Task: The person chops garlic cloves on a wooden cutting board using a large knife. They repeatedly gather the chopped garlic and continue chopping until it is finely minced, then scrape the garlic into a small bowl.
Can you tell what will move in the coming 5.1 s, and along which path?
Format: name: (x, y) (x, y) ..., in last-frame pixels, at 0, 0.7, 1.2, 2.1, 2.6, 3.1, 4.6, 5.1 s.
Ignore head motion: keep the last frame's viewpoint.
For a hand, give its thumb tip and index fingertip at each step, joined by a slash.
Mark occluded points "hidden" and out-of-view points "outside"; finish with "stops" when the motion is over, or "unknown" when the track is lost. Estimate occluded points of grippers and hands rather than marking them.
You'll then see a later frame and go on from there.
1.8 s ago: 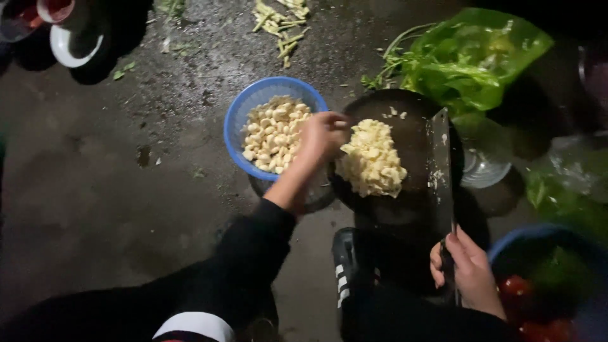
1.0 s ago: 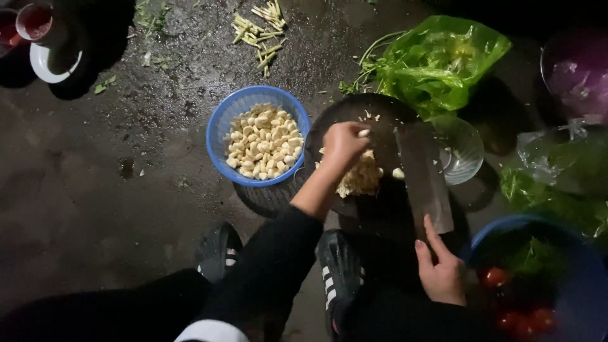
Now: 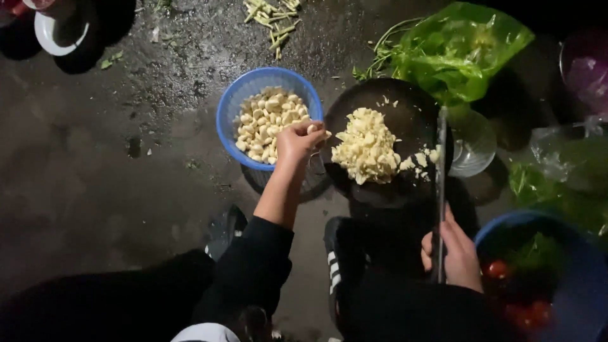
steel cleaver with black handle: (441, 176) (427, 165) (445, 162) (445, 170) (439, 170) (410, 160) (413, 172) (423, 151)
pile of chopped garlic: (367, 145) (367, 145) (367, 145) (367, 145) (367, 145) (367, 145) (382, 146) (382, 148)
peeled garlic clove: (325, 134) (399, 130) (426, 141) (426, 141) (430, 134) hidden hidden hidden
peeled garlic clove: (313, 128) hidden hidden (328, 129) hidden hidden hidden hidden
left hand: (325, 132)/(323, 129) (394, 136)/(398, 132) (400, 143)/(400, 127) (334, 136)/(323, 128) (404, 142)/(401, 147) (391, 144)/(393, 128) (370, 132)/(368, 116) (372, 120)/(378, 113)
right hand: (443, 220)/(438, 201) (452, 219)/(435, 255) (445, 221)/(452, 194) (443, 216)/(442, 193) (446, 217)/(436, 213) (433, 215)/(411, 196) (416, 225)/(420, 200) (437, 204)/(441, 192)

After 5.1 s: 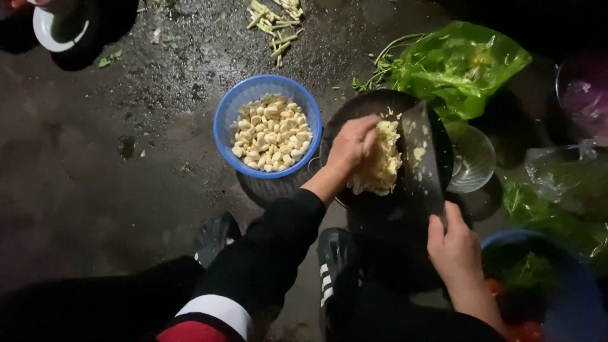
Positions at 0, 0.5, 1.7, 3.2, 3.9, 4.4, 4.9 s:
steel cleaver with black handle: (422, 163) (403, 149) (420, 153) (403, 146) (415, 143) (412, 146) (399, 142)
pile of chopped garlic: (382, 159) (376, 156) (381, 151) (370, 152) (387, 153) (379, 154) (379, 154)
left hand: (372, 130)/(379, 123) (350, 140)/(351, 127) (360, 127)/(361, 114) (340, 167)/(329, 139) (372, 133)/(369, 127) (344, 147)/(349, 133) (361, 149)/(368, 138)
right hand: (434, 217)/(439, 205) (417, 207)/(420, 201) (435, 203)/(438, 202) (419, 201)/(422, 194) (426, 201)/(431, 196) (423, 198)/(428, 193) (418, 196)/(423, 191)

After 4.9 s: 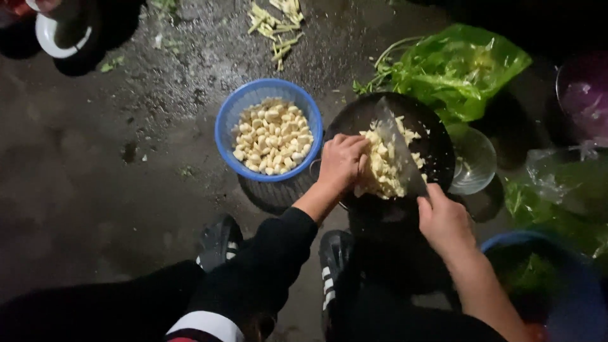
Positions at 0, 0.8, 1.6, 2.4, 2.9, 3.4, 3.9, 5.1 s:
steel cleaver with black handle: (400, 152) (399, 160) (408, 156) (422, 154) (393, 165) (386, 167) (392, 159) (415, 148)
left hand: (362, 159)/(369, 148) (352, 171)/(348, 150) (360, 140)/(357, 125) (351, 176)/(341, 150) (361, 195)/(346, 162) (356, 195)/(344, 162) (360, 204)/(342, 164) (384, 173)/(383, 153)
right hand: (420, 207)/(425, 201) (420, 209)/(424, 202) (426, 210)/(430, 201) (433, 206)/(438, 202) (416, 211)/(420, 202) (409, 213)/(413, 201) (415, 206)/(419, 196) (427, 204)/(431, 194)

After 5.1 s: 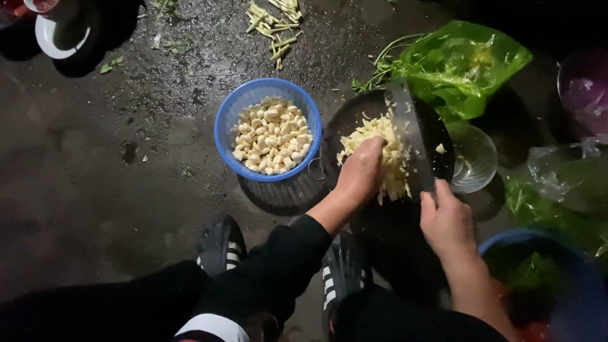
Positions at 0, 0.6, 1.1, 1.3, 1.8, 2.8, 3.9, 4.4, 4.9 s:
steel cleaver with black handle: (413, 141) (396, 149) (407, 150) (413, 148) (417, 151) (432, 158) (416, 164) (424, 159) (388, 154)
left hand: (382, 166)/(381, 146) (346, 163)/(346, 156) (351, 145)/(351, 129) (362, 148)/(365, 143) (350, 164)/(351, 144) (381, 101)/(384, 93) (329, 189)/(326, 185) (352, 203)/(347, 202) (354, 204)/(351, 200)
right hand: (424, 196)/(429, 187) (413, 196)/(416, 182) (423, 197)/(429, 189) (427, 196)/(433, 186) (430, 200)/(435, 190) (438, 205)/(451, 197) (429, 215)/(432, 208) (434, 205)/(436, 197) (419, 199)/(417, 182)

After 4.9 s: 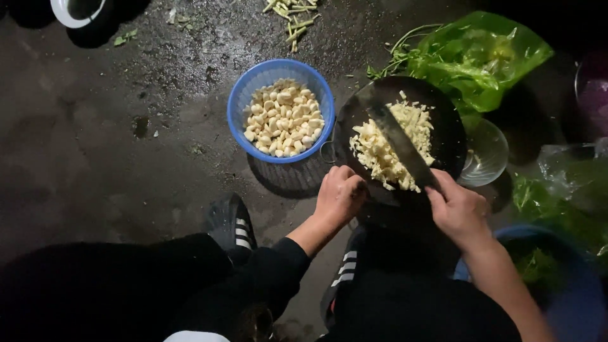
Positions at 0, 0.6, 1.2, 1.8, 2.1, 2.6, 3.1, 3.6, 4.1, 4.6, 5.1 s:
steel cleaver with black handle: (401, 144) (405, 138) (404, 137) (392, 138) (393, 143) (392, 141) (404, 145) (460, 171) (429, 140) (416, 126) (406, 137)
left hand: (363, 193)/(360, 189) (363, 191)/(360, 189) (363, 194)/(359, 189) (363, 192)/(362, 187) (364, 193)/(363, 186) (367, 194)/(367, 186) (382, 198)/(380, 195) (370, 170)/(363, 152) (379, 169)/(372, 134) (367, 144)/(367, 125) (370, 141)/(372, 124)
right hand: (429, 190)/(427, 173) (430, 179)/(430, 163) (429, 174)/(431, 158) (422, 180)/(423, 164) (422, 186)/(423, 168) (418, 185)/(418, 168) (429, 183)/(432, 166) (450, 215)/(461, 209) (435, 186)/(440, 179) (429, 182)/(435, 168) (431, 183)/(435, 167)

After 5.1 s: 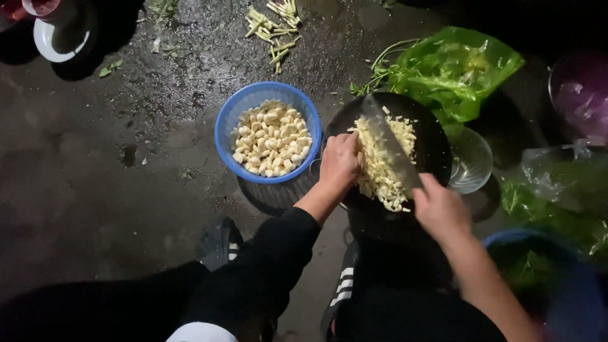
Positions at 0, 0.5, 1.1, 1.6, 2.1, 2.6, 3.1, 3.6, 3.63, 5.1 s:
steel cleaver with black handle: (390, 147) (401, 148) (426, 175) (444, 183) (441, 185) (439, 219) (449, 229) (396, 214) (396, 214) (499, 194)
pile of chopped garlic: (384, 160) (376, 161) (383, 160) (383, 160) (406, 164) (392, 149) (390, 163) (384, 149) (384, 149) (398, 147)
left hand: (355, 153)/(356, 136) (331, 157)/(337, 140) (365, 190)/(360, 163) (427, 206)/(436, 170) (393, 144)/(381, 114) (435, 194)/(439, 171) (365, 163)/(345, 143) (382, 172)/(361, 151) (381, 172)/(361, 151) (380, 116)/(389, 109)
right hand: (417, 191)/(421, 175) (432, 195)/(429, 177) (437, 222)/(435, 214) (448, 232)/(446, 228) (452, 246)/(453, 223) (444, 267)/(459, 248) (455, 273)/(445, 269) (404, 249)/(398, 250) (404, 249)/(399, 251) (502, 237)/(497, 239)

